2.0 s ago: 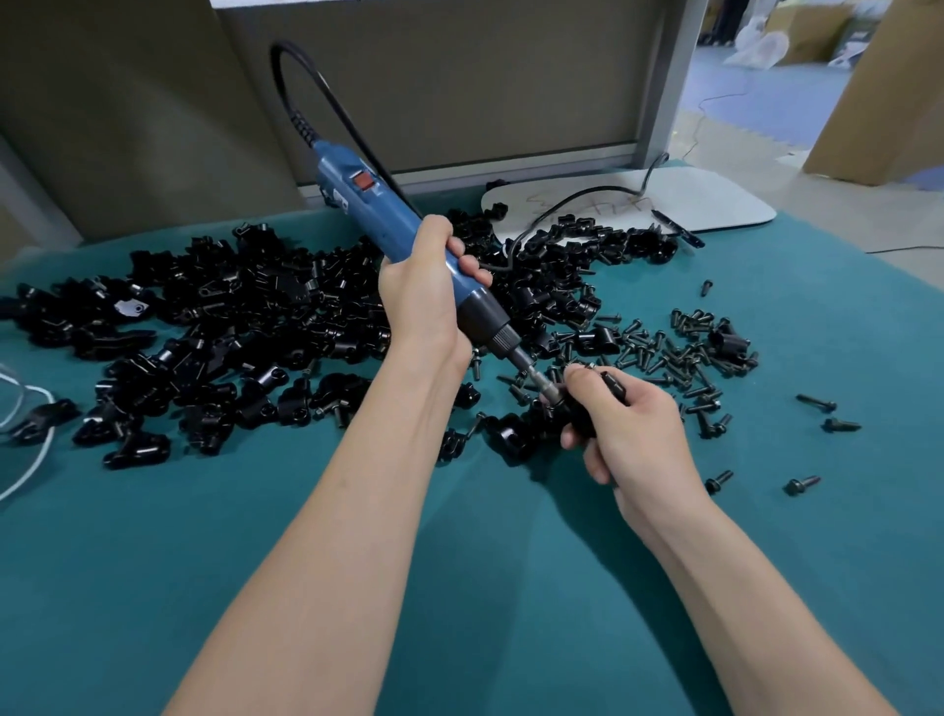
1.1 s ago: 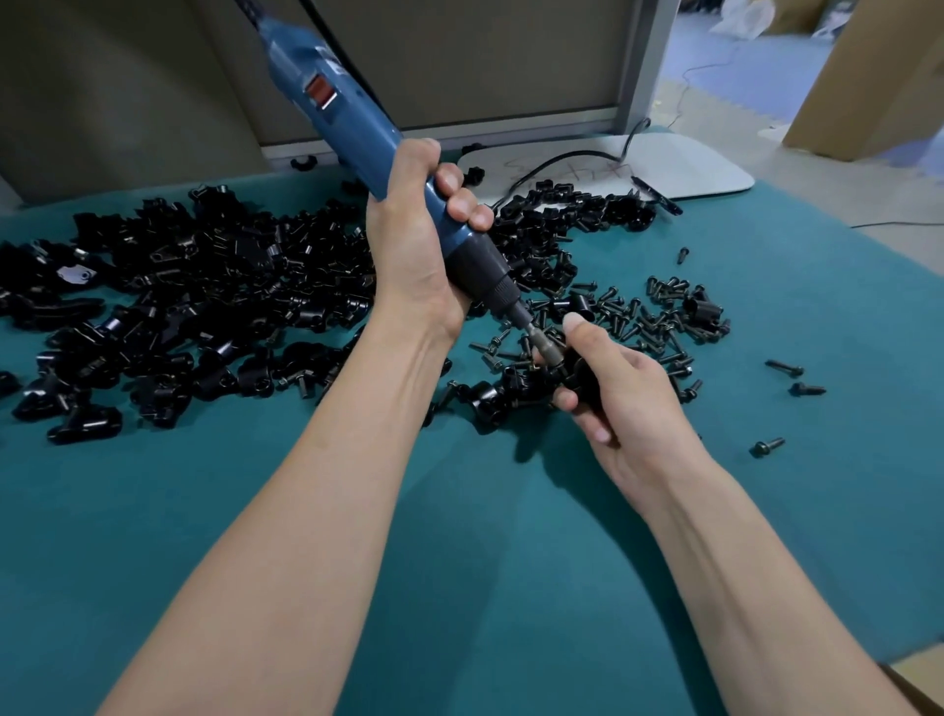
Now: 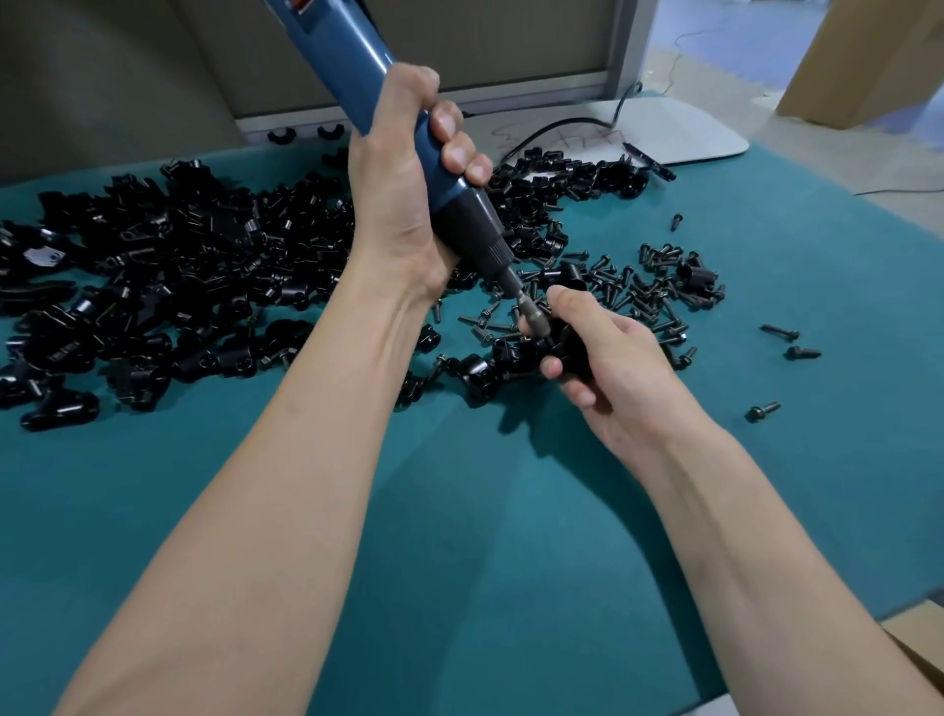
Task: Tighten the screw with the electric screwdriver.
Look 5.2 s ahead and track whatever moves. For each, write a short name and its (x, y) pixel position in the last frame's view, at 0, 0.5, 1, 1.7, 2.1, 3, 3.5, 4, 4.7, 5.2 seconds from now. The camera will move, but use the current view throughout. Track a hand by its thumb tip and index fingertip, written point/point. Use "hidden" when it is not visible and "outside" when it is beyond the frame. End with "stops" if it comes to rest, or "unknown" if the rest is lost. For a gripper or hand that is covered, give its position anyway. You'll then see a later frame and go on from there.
blue electric screwdriver: (406, 133) (394, 115) (399, 105) (304, 133) (381, 167) (398, 172) (405, 180) (407, 179) (411, 170) (396, 202)
assembled black clamp bracket: (569, 351) (543, 378) (531, 378) (556, 345) (566, 339) (568, 347) (567, 348) (570, 347) (574, 344) (559, 347)
left hand: (449, 90)/(430, 107) (432, 40)/(414, 60) (447, 26)/(421, 45) (350, 104)/(330, 112) (422, 132)/(403, 143) (439, 141)/(419, 147) (442, 149)/(421, 152) (447, 149)/(425, 151) (455, 145)/(428, 144) (425, 165)/(412, 168)
right hand: (545, 294)/(533, 319) (508, 311)/(495, 340) (502, 310)/(493, 344) (507, 327)/(536, 340) (508, 322)/(543, 347) (518, 333)/(541, 357) (523, 336)/(550, 358) (518, 325)/(539, 354) (523, 326)/(556, 359) (521, 328)/(542, 350)

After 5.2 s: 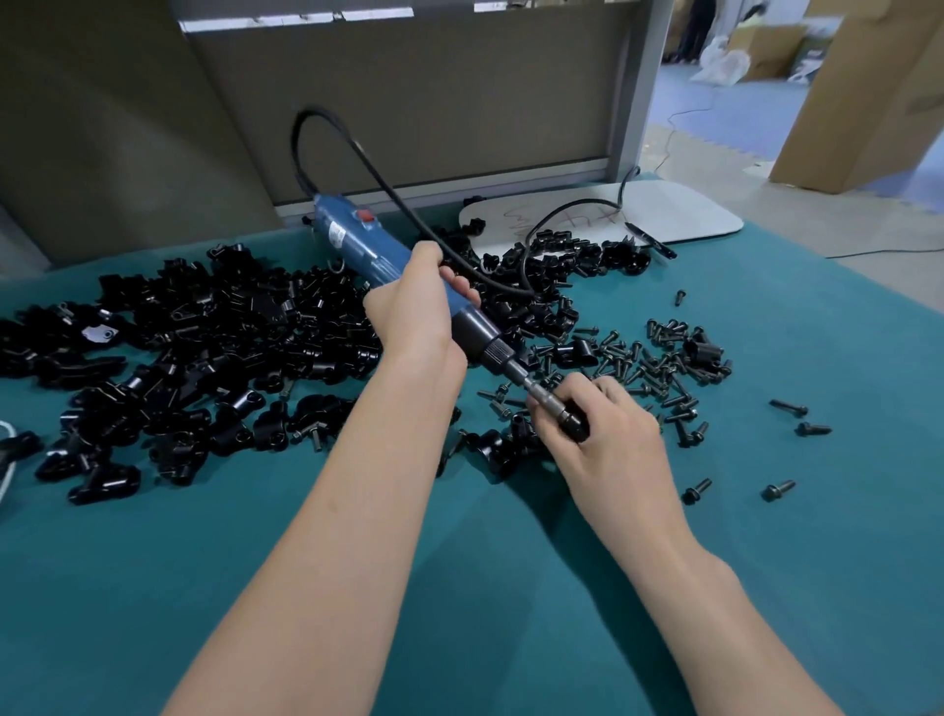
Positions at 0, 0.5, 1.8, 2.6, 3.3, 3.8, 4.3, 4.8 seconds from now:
blue electric screwdriver: (422, 291) (411, 255) (428, 265) (426, 245) (438, 239) (399, 267) (374, 307) (365, 330)
assembled black clamp bracket: (574, 424) (606, 424) (588, 444) (572, 445) (552, 447) (544, 452) (533, 465) (529, 462)
left hand: (449, 259)/(437, 262) (445, 219)/(434, 230) (455, 216)/(444, 233) (463, 202)/(448, 216) (479, 210)/(458, 213) (437, 231)/(412, 235) (407, 271)/(382, 276) (394, 304)/(366, 304)
right hand: (537, 405)/(558, 427) (583, 362)/(564, 395) (564, 359)/(550, 397) (563, 383)/(524, 407) (560, 397)/(525, 411) (554, 393)/(531, 454) (519, 389)/(557, 449) (517, 411)/(556, 441)

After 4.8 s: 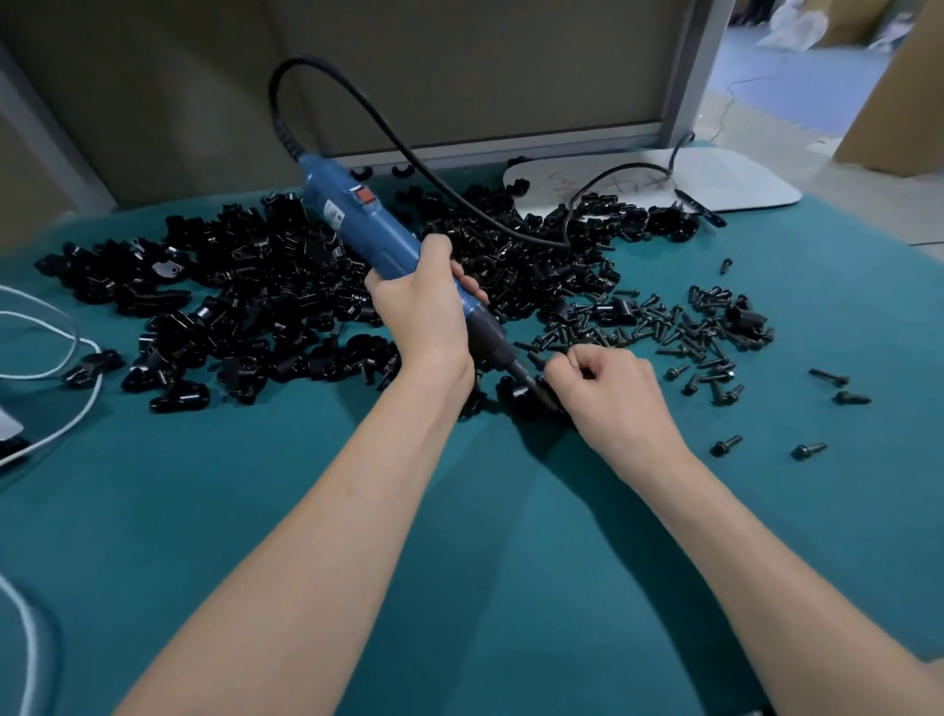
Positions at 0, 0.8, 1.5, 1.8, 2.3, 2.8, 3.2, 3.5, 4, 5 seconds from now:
blue electric screwdriver: (417, 273) (405, 316) (454, 281) (444, 288) (401, 300) (403, 302) (411, 319) (417, 310) (393, 302) (410, 315)
assembled black clamp bracket: (565, 407) (567, 414) (568, 416) (568, 418) (569, 420) (566, 421) (564, 427) (563, 418) (651, 405) (651, 408)
left hand: (447, 249)/(420, 249) (427, 291)/(410, 293) (486, 265)/(476, 263) (474, 271)/(462, 268) (432, 276)/(406, 276) (428, 277)/(400, 275) (431, 294)/(411, 295) (434, 285)/(400, 303) (411, 286)/(343, 307) (623, 397)/(618, 344)
right hand: (556, 360)/(593, 389) (559, 360)/(595, 389) (565, 359)/(596, 393) (562, 360)/(591, 396) (562, 364)/(600, 396) (560, 365)/(597, 398) (557, 372)/(594, 402) (561, 367)/(592, 404) (631, 334)/(669, 365) (631, 328)/(648, 370)

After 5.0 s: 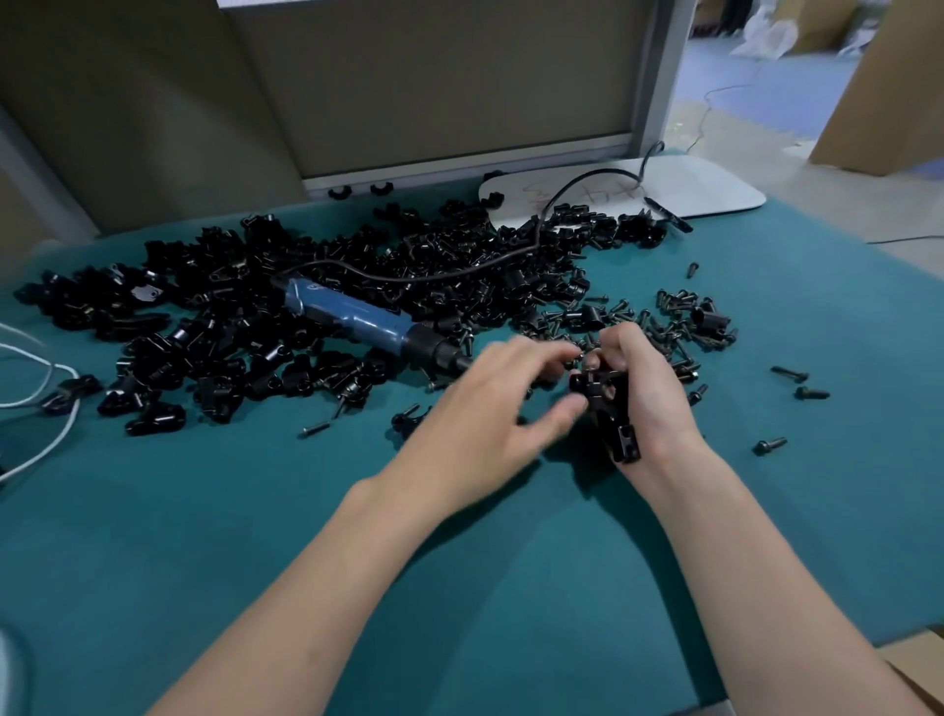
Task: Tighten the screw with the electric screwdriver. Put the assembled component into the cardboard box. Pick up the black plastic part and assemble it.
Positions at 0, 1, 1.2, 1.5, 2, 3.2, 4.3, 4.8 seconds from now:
assembled black clamp bracket: (609, 409) outside outside outside outside hidden hidden hidden
black plastic bracket with pale flat face: (146, 292) (146, 292) (146, 292) (146, 292) (146, 292) (146, 292) hidden (195, 355)
left hand: (583, 399)/(579, 348) outside outside outside outside (488, 242)/(478, 251) (31, 392)/(54, 378) (39, 376)/(43, 365)
right hand: (593, 332)/(607, 372) outside outside outside (582, 71)/(567, 55) (555, 338)/(552, 312) (210, 337)/(213, 301) (197, 323)/(211, 321)

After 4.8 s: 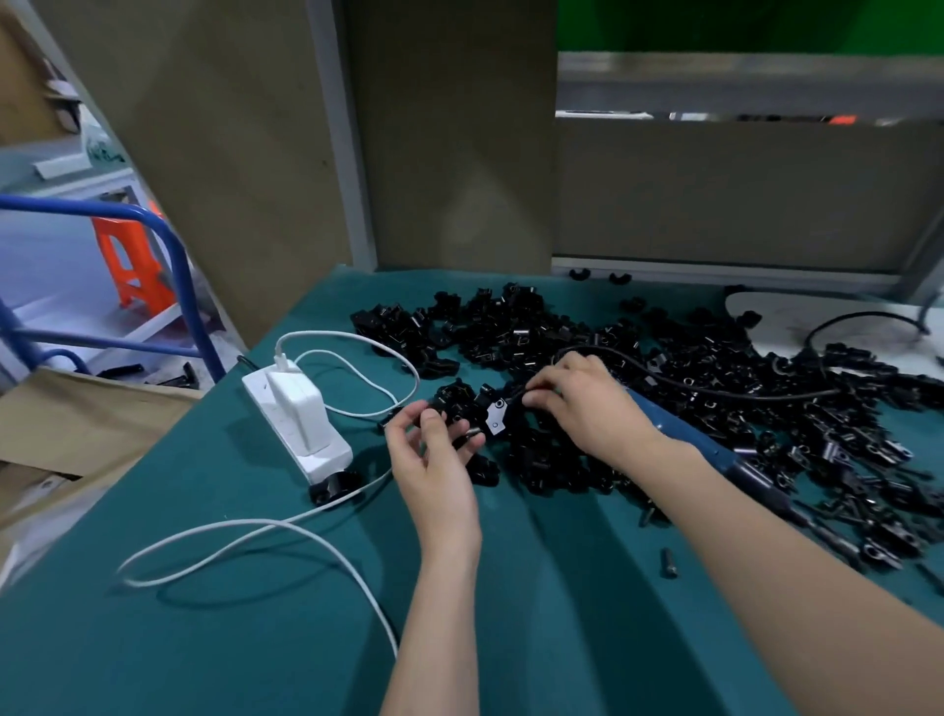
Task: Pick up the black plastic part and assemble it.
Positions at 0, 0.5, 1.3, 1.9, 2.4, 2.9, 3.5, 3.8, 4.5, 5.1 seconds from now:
black plastic bracket with pale flat face: (499, 415) (499, 413) (499, 413) (499, 413) (496, 410) (756, 514) (890, 603) (899, 612) outside outside
small black plastic clamp cap: (428, 434) (591, 459) (521, 464) (441, 448) (447, 438) (668, 476) (815, 573) (816, 578) outside outside
left hand: (424, 414)/(427, 405) (608, 442)/(611, 424) (532, 436)/(534, 427) (448, 433)/(445, 427) (458, 427)/(437, 420) (696, 482)/(679, 431) (839, 610)/(805, 565) (824, 623)/(785, 566) (862, 485)/(851, 475) (882, 481)/(892, 479)
right hand: (524, 393)/(524, 391) (734, 462)/(675, 460) (718, 398)/(703, 425) (497, 352)/(489, 349) (481, 410)/(488, 380) (754, 494)/(698, 475) (853, 605)/(821, 537) (828, 589)/(820, 554) outside outside

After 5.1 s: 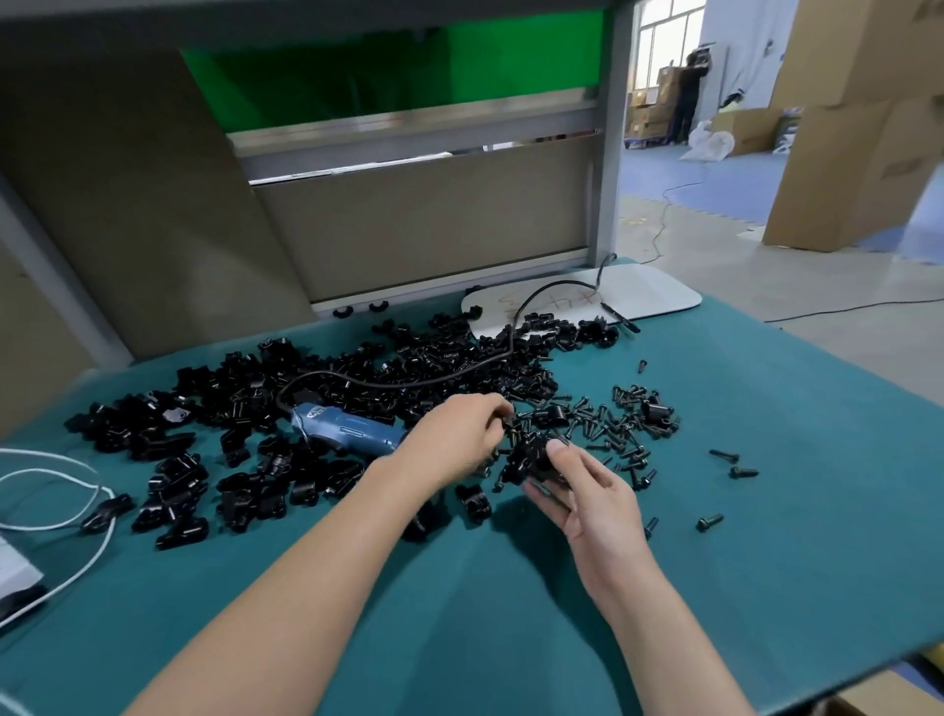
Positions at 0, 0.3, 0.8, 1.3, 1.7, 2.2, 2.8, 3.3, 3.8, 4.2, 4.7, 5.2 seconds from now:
black plastic bracket with pale flat face: (543, 461) (491, 498) (489, 505) (488, 510) (488, 513) (488, 515) (487, 514) (507, 475) (577, 459) (570, 461) (506, 487) (503, 487)
small black plastic clamp cap: (522, 464) (469, 502) (469, 507) (469, 509) (466, 511) (466, 513) (467, 512) (496, 477) (561, 451) (553, 453) (495, 480) (492, 481)
dark metal screw: hidden (452, 466) (463, 482) (461, 487) (454, 496) (455, 498) (440, 495) (484, 457) hidden hidden hidden hidden
left hand: (494, 416)/(512, 411) (439, 458)/(439, 451) (458, 479)/(461, 486) (458, 480)/(457, 507) (450, 479)/(457, 510) (453, 486)/(461, 501) (457, 496)/(459, 485) (461, 454)/(465, 442) (493, 431)/(506, 425) (504, 409)/(518, 412) (471, 483)/(476, 473) (471, 481)/(475, 479)
right hand: (546, 447)/(538, 443) (480, 484)/(479, 467) (474, 501)/(470, 483) (472, 506)/(466, 486) (471, 508)/(465, 488) (468, 509)/(463, 490) (468, 508)/(461, 490) (515, 465)/(508, 453) (577, 437)/(567, 442) (572, 438)/(560, 443) (509, 465)/(491, 470) (505, 466)/(494, 471)

